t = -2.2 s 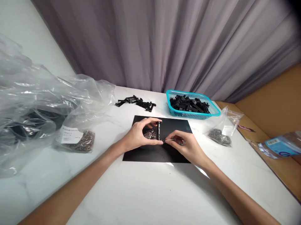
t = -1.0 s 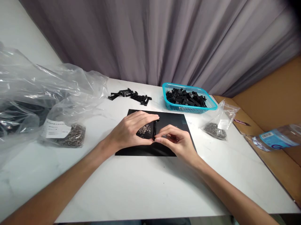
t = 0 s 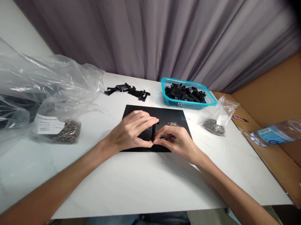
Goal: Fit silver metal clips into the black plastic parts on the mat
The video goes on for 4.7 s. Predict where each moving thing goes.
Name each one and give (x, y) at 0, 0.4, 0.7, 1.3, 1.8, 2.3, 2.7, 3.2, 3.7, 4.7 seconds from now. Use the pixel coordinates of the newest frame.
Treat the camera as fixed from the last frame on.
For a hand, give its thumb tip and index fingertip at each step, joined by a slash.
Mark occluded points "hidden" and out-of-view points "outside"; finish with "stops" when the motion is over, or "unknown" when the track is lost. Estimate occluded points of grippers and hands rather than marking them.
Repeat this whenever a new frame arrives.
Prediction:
black plastic part: (153, 133) (153, 127) (152, 126) (150, 127) (150, 123) (157, 109) (160, 90) hidden hidden hidden
black plastic part: hidden hidden hidden hidden hidden hidden hidden (132, 96) (126, 102) (139, 114)
thin metal hand tool: hidden (177, 120) (168, 132) (162, 132) (188, 129) hidden hidden hidden hidden hidden
left hand: (153, 134)/(160, 123) (156, 136)/(158, 117) (155, 137)/(157, 117) (153, 135)/(153, 119) (153, 133)/(151, 116) (149, 125)/(145, 108) (132, 109)/(132, 114) (128, 108)/(127, 114) (129, 108)/(126, 99) (144, 116)/(143, 105)
right hand: (154, 140)/(156, 142) (178, 118)/(169, 125) (172, 122)/(171, 130) (168, 128)/(165, 132) (195, 113)/(186, 125) (162, 114)/(160, 116) (162, 83)/(164, 86) (138, 100)/(137, 100) (127, 99)/(127, 100) (149, 113)/(148, 111)

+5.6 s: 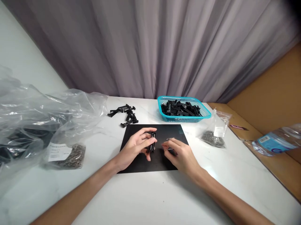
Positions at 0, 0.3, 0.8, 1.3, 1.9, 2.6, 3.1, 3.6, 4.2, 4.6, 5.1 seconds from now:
black plastic part: (153, 142) (153, 141) (152, 137) (149, 143) (153, 142) (161, 150) (163, 152) (163, 153) (163, 153) (161, 149) (162, 152)
left hand: (156, 139)/(157, 131) (151, 131)/(157, 132) (149, 130)/(154, 136) (149, 132)/(153, 144) (160, 152)/(157, 132) (164, 163)/(163, 139) (166, 166)/(165, 140) (166, 165)/(165, 141) (165, 164)/(165, 140) (163, 162)/(162, 139) (163, 163)/(164, 142)
right hand: (167, 148)/(162, 149) (169, 145)/(163, 144) (173, 143)/(164, 143) (171, 140)/(168, 142) (167, 139)/(167, 141) (169, 140)/(168, 142) (168, 142)/(166, 144) (168, 145)/(164, 145) (169, 145)/(163, 145) (165, 142)/(162, 142) (164, 141)/(166, 141)

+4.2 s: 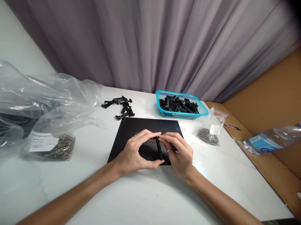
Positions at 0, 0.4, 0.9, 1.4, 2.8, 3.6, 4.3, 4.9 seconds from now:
black plastic part: (159, 148) (157, 144) (158, 147) (158, 149) (157, 148) (135, 117) (135, 117) (149, 135)
thin metal hand tool: hidden hidden hidden hidden (165, 136) (159, 145) (155, 152) hidden
left hand: (160, 159)/(162, 135) (158, 157)/(159, 134) (158, 158)/(161, 137) (157, 159)/(162, 139) (157, 159)/(160, 138) (142, 122)/(134, 112) (146, 127)/(139, 115) (149, 144)/(153, 124)
right hand: (166, 140)/(160, 140) (162, 137)/(159, 137) (162, 136)/(163, 136) (160, 138)/(163, 140) (170, 132)/(163, 137) (137, 161)/(135, 147) (148, 147)/(146, 149) (162, 141)/(159, 142)

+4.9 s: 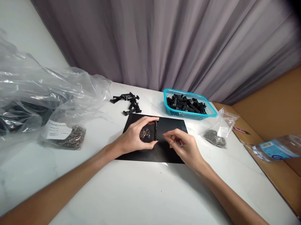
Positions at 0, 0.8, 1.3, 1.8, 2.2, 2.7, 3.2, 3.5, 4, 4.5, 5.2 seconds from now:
black plastic part: (156, 131) (159, 135) (159, 135) (160, 138) (160, 139) (160, 135) (159, 134) (159, 135) (157, 136) (157, 137) (158, 134)
thin metal hand tool: hidden hidden hidden hidden (168, 145) (186, 137) (175, 140) (178, 136) (174, 140) (171, 144) hidden
left hand: (155, 140)/(160, 120) (156, 142)/(165, 125) (157, 143)/(165, 125) (158, 145)/(167, 128) (158, 145)/(167, 130) (160, 145)/(163, 125) (158, 144)/(162, 124) (160, 144)/(161, 125) (158, 144)/(159, 127) (156, 145)/(159, 127) (159, 144)/(159, 126)
right hand: (168, 138)/(165, 138) (162, 146)/(162, 147) (162, 145)/(162, 145) (163, 148)/(162, 151) (161, 148)/(163, 149) (184, 132)/(173, 140) (171, 139)/(165, 144) (176, 133)/(170, 139) (173, 137)/(166, 143) (171, 141)/(163, 147) (175, 132)/(169, 140)

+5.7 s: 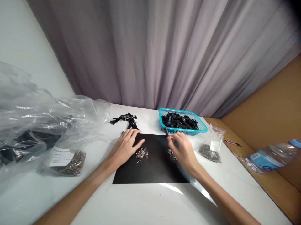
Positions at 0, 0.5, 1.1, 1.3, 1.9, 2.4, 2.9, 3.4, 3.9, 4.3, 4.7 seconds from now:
black plastic part: (166, 133) (175, 122) (179, 124) stops
black plastic part: (126, 131) (129, 129) (134, 128) (139, 128) (146, 143) (150, 146) (151, 144) (157, 149) (157, 154) (158, 149) (157, 151)
thin metal hand tool: hidden hidden hidden (146, 177) (162, 161) hidden hidden hidden (166, 149) hidden hidden
left hand: (143, 140)/(142, 134) (130, 135)/(133, 134) (134, 130)/(135, 128) (140, 132)/(139, 127) (151, 138)/(150, 135) (152, 137)/(156, 142) (150, 141)/(154, 144) (162, 158)/(160, 139) (162, 165)/(160, 149) (160, 162)/(161, 137) (160, 161)/(161, 141)
right hand: (169, 138)/(168, 140) (176, 121)/(176, 125) (140, 178)/(136, 165) (143, 170)/(140, 166) (160, 156)/(158, 158) (164, 152)/(162, 155) (163, 156)/(161, 152) (163, 152)/(162, 154) (162, 154)/(162, 156) (162, 155)/(162, 158) (163, 158)/(162, 161)

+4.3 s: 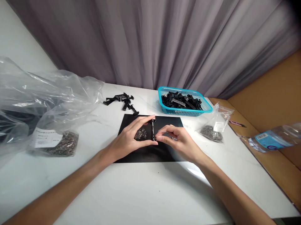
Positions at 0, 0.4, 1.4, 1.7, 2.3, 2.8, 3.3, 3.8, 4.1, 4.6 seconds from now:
black plastic part: (153, 130) (152, 132) (155, 138) (154, 139) (153, 134) (150, 128) (151, 130) (149, 131) (150, 131) (150, 134)
thin metal hand tool: hidden hidden (160, 145) (161, 143) (164, 136) (167, 131) (166, 130) (164, 132) (164, 132) (162, 136)
left hand: (155, 144)/(156, 117) (155, 142)/(156, 122) (154, 145)/(160, 128) (154, 144)/(160, 127) (156, 143)/(156, 123) (155, 138)/(155, 120) (155, 140)/(154, 122) (156, 140)/(154, 124) (156, 140)/(153, 124) (156, 144)/(155, 127)
right hand: (158, 136)/(157, 139) (158, 139)/(157, 143) (158, 147)/(159, 151) (156, 149)/(158, 149) (159, 134)/(160, 139) (167, 126)/(162, 132) (169, 125)/(166, 132) (165, 127)/(162, 133) (164, 128)/(158, 134) (163, 130)/(158, 139)

